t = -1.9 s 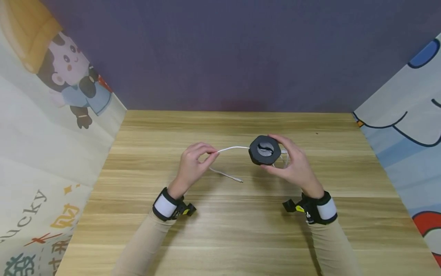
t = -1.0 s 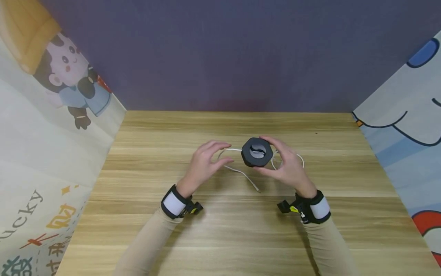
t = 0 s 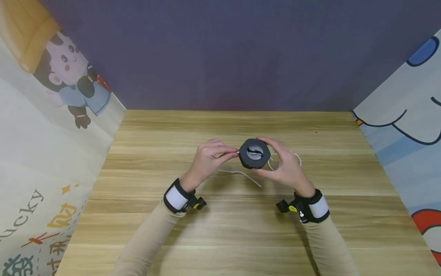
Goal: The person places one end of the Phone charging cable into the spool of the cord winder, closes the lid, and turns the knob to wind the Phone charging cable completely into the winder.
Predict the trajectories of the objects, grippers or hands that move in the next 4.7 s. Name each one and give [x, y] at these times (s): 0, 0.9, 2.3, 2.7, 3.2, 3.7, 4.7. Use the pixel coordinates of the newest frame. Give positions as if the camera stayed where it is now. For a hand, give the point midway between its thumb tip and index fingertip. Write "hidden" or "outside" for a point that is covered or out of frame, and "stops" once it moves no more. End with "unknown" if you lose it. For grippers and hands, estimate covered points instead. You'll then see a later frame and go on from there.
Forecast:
black hexagonal cord winder: [254, 153] [260, 152] [266, 148] [266, 149] [259, 152] stops
left hand: [239, 154] [232, 154] [223, 154] [222, 155] [231, 158] [241, 152] [238, 152]
right hand: [258, 155] [264, 153] [270, 150] [270, 151] [262, 154] stops

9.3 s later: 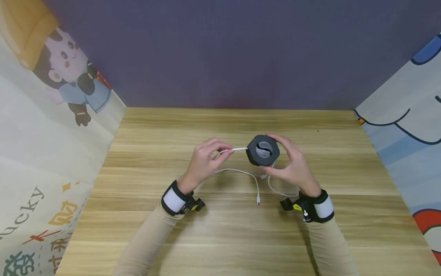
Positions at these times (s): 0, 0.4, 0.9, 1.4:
white phone charging cable: [239, 149] [239, 148] [237, 147] [234, 170]
left hand: [234, 151] [234, 153] [236, 151] [243, 143]

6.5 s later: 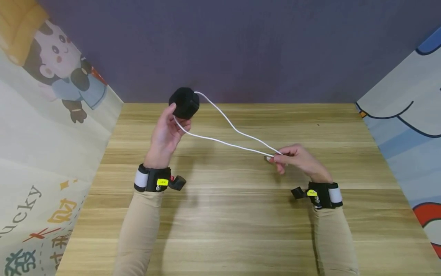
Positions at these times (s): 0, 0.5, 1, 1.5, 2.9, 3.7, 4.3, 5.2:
black hexagonal cord winder: [184, 103] [175, 105] [167, 105] [163, 105] [187, 113] [211, 127] [225, 140] [233, 151]
white phone charging cable: [230, 138] [230, 139] [227, 137] [227, 138] [231, 155] [236, 163] [247, 175] [252, 178]
left hand: [179, 105] [169, 107] [161, 107] [157, 107] [182, 117] [208, 131] [223, 143] [231, 154]
right hand: [275, 161] [281, 159] [289, 162] [290, 162] [280, 164] [277, 161] [275, 162] [280, 153]

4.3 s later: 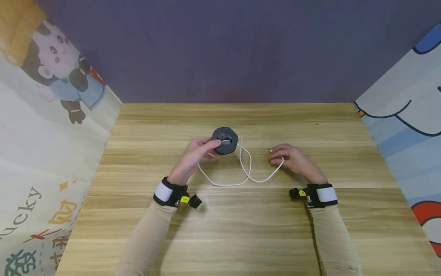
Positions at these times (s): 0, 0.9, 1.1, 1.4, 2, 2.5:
black hexagonal cord winder: [225, 140] [232, 151] [233, 154] [233, 154] [234, 160] [232, 160]
white phone charging cable: [246, 175] [251, 177] [252, 179] [251, 180] stops
left hand: [222, 143] [230, 154] [231, 156] [231, 158] stops
right hand: [274, 162] [279, 152] [276, 147] [260, 150] [239, 160] [236, 162]

